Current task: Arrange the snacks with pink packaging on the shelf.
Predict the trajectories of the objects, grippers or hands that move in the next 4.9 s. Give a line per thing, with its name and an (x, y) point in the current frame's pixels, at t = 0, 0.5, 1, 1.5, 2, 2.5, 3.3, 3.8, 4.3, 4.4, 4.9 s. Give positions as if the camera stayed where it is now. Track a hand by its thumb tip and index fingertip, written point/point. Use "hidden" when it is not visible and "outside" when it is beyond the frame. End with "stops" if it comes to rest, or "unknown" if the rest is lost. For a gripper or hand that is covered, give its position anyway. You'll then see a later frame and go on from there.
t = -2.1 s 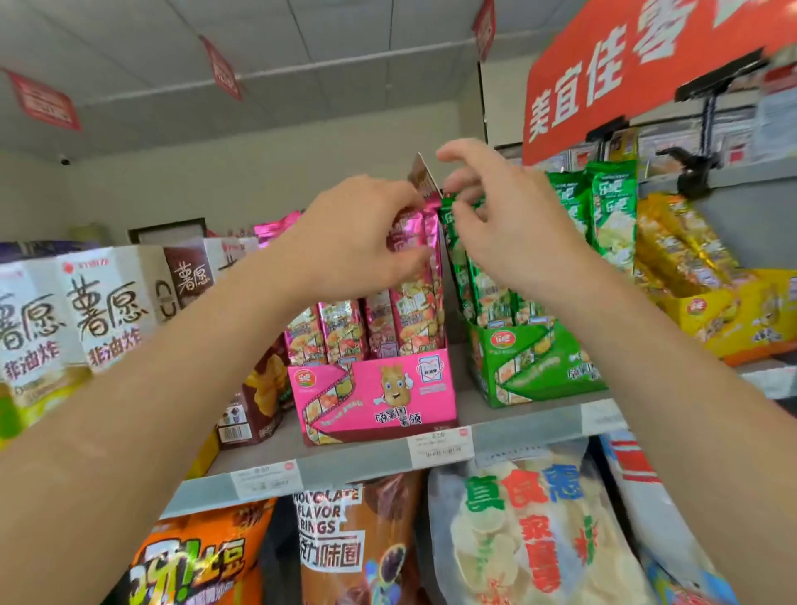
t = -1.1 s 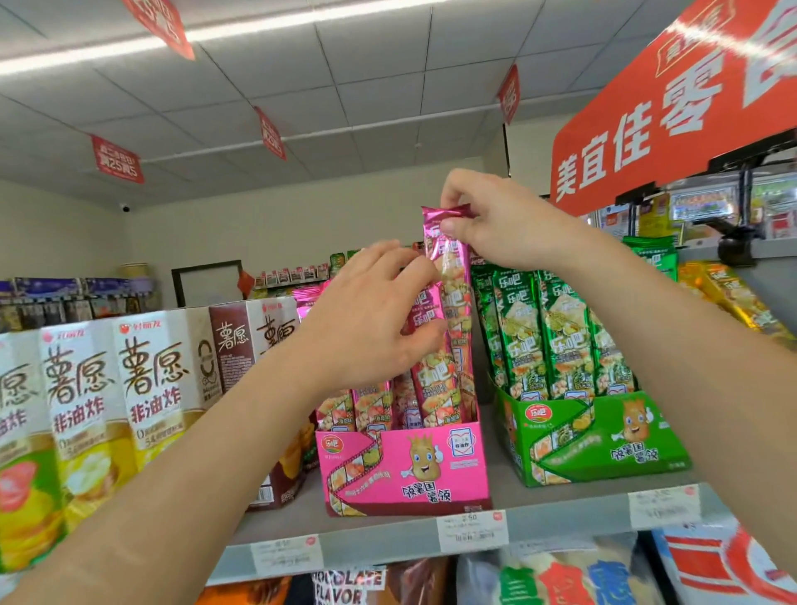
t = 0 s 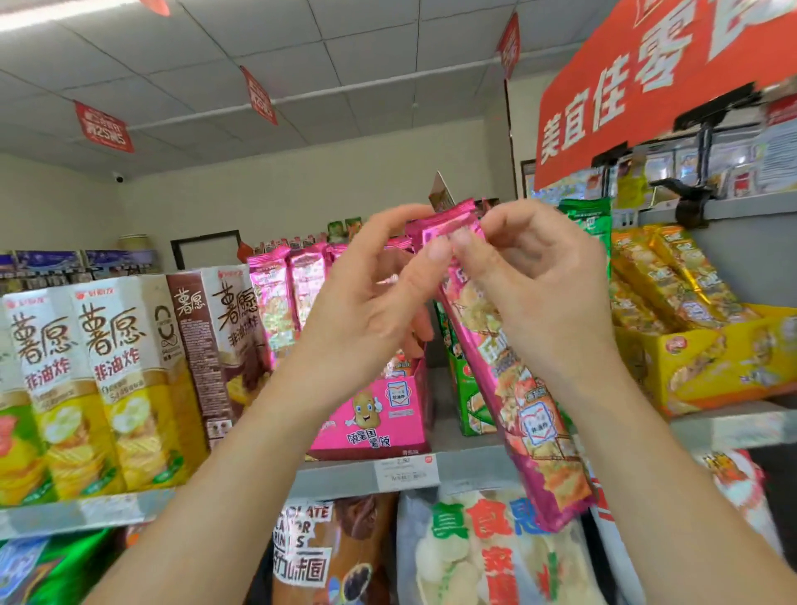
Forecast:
long pink snack packet: (504, 362) (537, 400) (580, 398) (520, 392) (542, 407) (486, 380) (496, 351) (436, 302) (467, 206) (464, 177) (398, 196)
left hand: (447, 239)/(447, 221) (424, 262)/(455, 270) (599, 368)/(560, 342) (543, 385)/(523, 367) (572, 415)/(542, 393) (551, 421)/(533, 427) (479, 349)/(471, 313) (425, 291)/(443, 268) (404, 255)/(395, 256) (399, 259)/(400, 252) (372, 282)/(378, 240)
right hand: (453, 235)/(470, 239) (590, 426)/(533, 399) (636, 470)/(601, 431) (592, 543)/(555, 487) (647, 583)/(603, 525) (515, 574)/(533, 477) (501, 491)/(514, 433) (440, 348)/(422, 312) (451, 215)/(458, 174) (450, 177)/(454, 144) (388, 164)/(424, 83)

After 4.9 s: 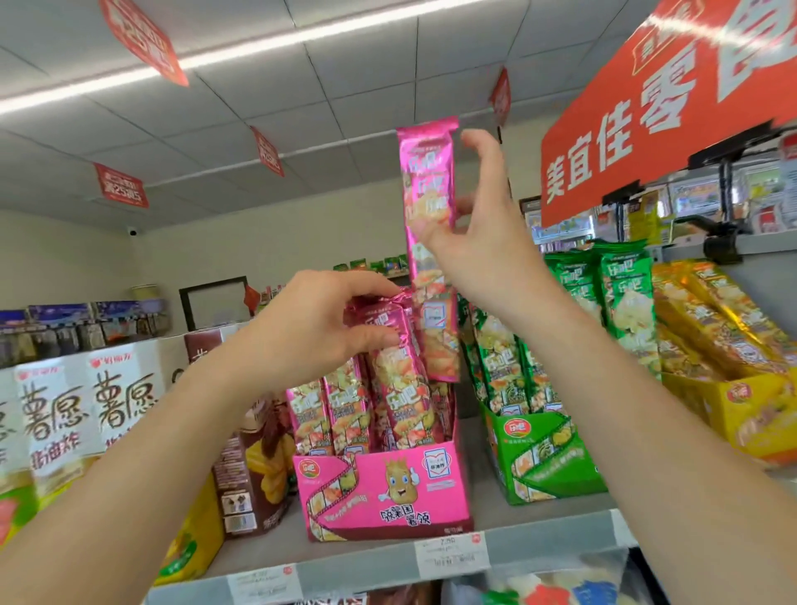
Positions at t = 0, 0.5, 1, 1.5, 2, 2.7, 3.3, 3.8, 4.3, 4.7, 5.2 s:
long pink snack packet: (432, 250) (429, 361) (428, 363) hidden hidden hidden hidden hidden hidden hidden hidden
long pink snack packet: hidden hidden (442, 356) (434, 355) (535, 203) (623, 496) outside outside outside (661, 574) outside
left hand: (407, 339)/(406, 292) (397, 329)/(396, 302) (409, 334)/(420, 281) (402, 338)/(416, 292) (411, 302)/(409, 304) (482, 314)/(495, 319) (496, 398)/(521, 400) (680, 426)/(577, 406) (699, 538)/(629, 511) (714, 547)/(532, 483) (686, 593)/(610, 547)
right hand: (417, 216)/(451, 137) (399, 276)/(403, 275) (428, 254)/(409, 257) (407, 281)/(410, 284) (617, 115)/(609, 103) (534, 352)/(534, 316) outside/(687, 582) outside/(709, 591) outside outside outside

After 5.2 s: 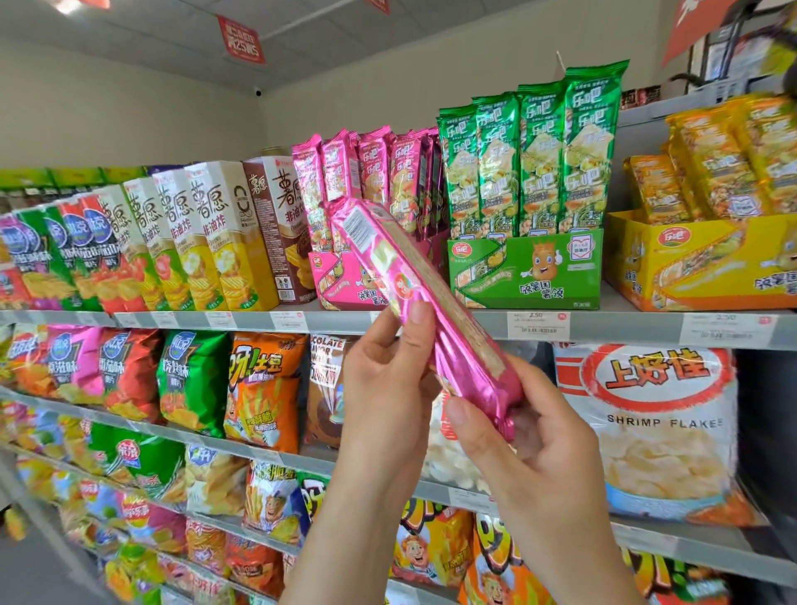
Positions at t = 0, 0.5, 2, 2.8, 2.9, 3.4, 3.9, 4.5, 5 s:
long pink snack packet: (426, 312) (421, 299) (367, 195) outside outside (409, 91) (419, 181) hidden hidden
long pink snack packet: hidden hidden hidden hidden hidden hidden hidden (434, 187) outside
left hand: (434, 303)/(445, 303) (474, 330)/(463, 325) (390, 201)/(385, 177) (424, 121)/(423, 138) (423, 141)/(419, 153) (376, 178)/(391, 128) (390, 177)/(398, 120) (391, 165)/(387, 153) (392, 117)/(396, 139)
right hand: (453, 405)/(461, 351) (450, 409)/(467, 353) (408, 288)/(406, 272) outside outside (377, 9)/outside (387, 119)/(401, 131) (420, 157)/(431, 149) outside

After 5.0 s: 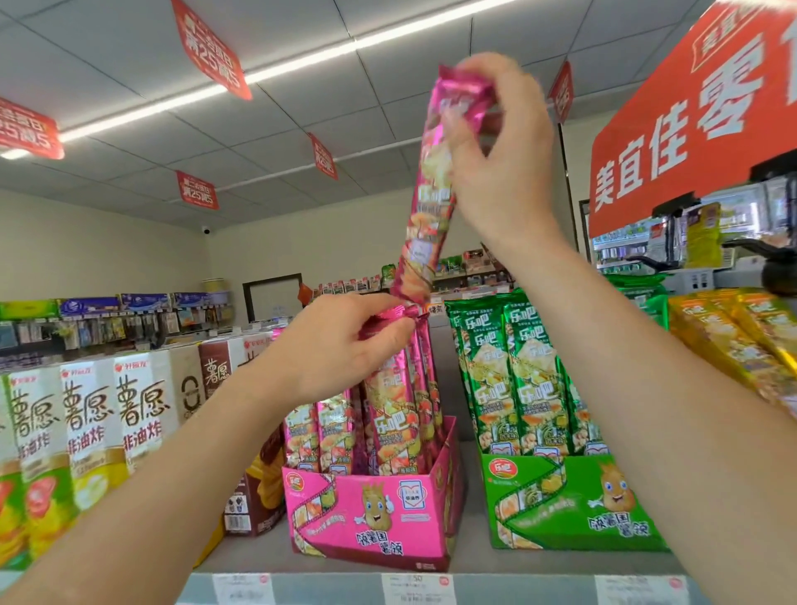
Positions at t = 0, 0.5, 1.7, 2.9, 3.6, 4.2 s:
long pink snack packet: (436, 187) (566, 318) outside outside (647, 596) (594, 595)
left hand: (415, 315)/(407, 328) (416, 285)/(410, 306) (546, 511)/(580, 545) outside outside outside
right hand: (457, 111)/(460, 72) (547, 166)/(558, 136) outside unknown

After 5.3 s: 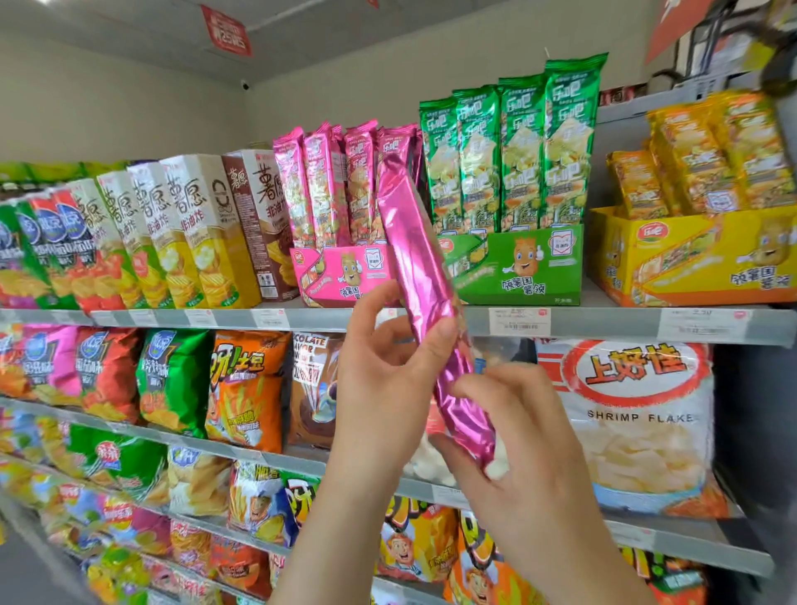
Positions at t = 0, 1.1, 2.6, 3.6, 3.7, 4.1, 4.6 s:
long pink snack packet: (432, 306) (372, 97) (406, 150) (408, 180) hidden hidden hidden
left hand: (460, 322)/(423, 283) (374, 108)/(388, 95) (367, 167)/(402, 119) (366, 178)/(402, 114) (374, 172)/(405, 108) (363, 167)/(383, 102) (363, 152)/(361, 120)
right hand: (422, 438)/(446, 383) (354, 20)/outside (399, 85)/(408, 93) (392, 106)/(409, 130) (389, 97)/(403, 126) (348, 151)/(364, 109) (369, 155)/(355, 114)

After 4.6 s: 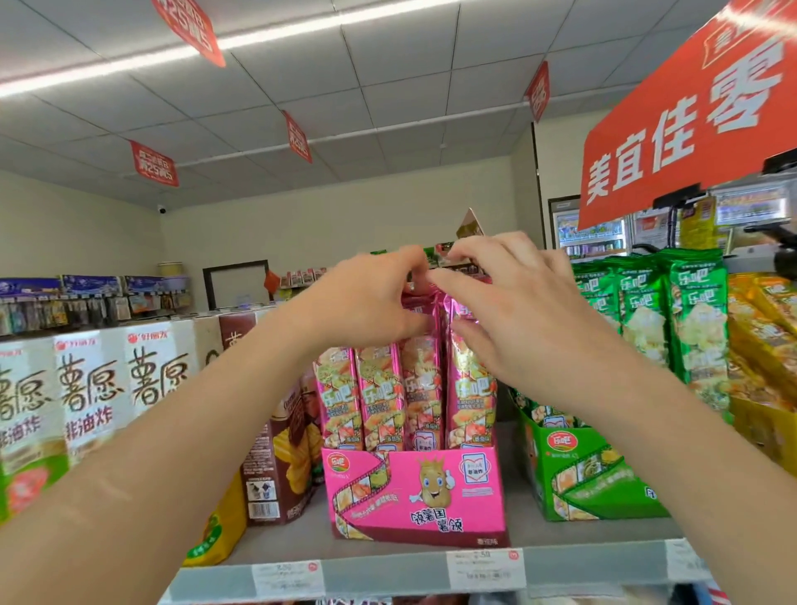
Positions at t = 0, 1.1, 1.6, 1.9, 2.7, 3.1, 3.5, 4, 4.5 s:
long pink snack packet: (422, 380) (302, 424) (369, 537) outside outside outside outside outside (367, 549)
left hand: (434, 319)/(428, 283) (289, 257)/(285, 275) (375, 377)/(357, 329) (469, 532)/(405, 427) (364, 515)/(405, 489) (300, 438)/(306, 398) (296, 402)/(321, 383) (283, 383)/(303, 384) (336, 368)/(347, 345)
right hand: (457, 326)/(437, 280) (326, 518)/(362, 385) (375, 580)/(377, 486) outside/(414, 589) outside outside outside/(421, 577) outside outside/(463, 604)

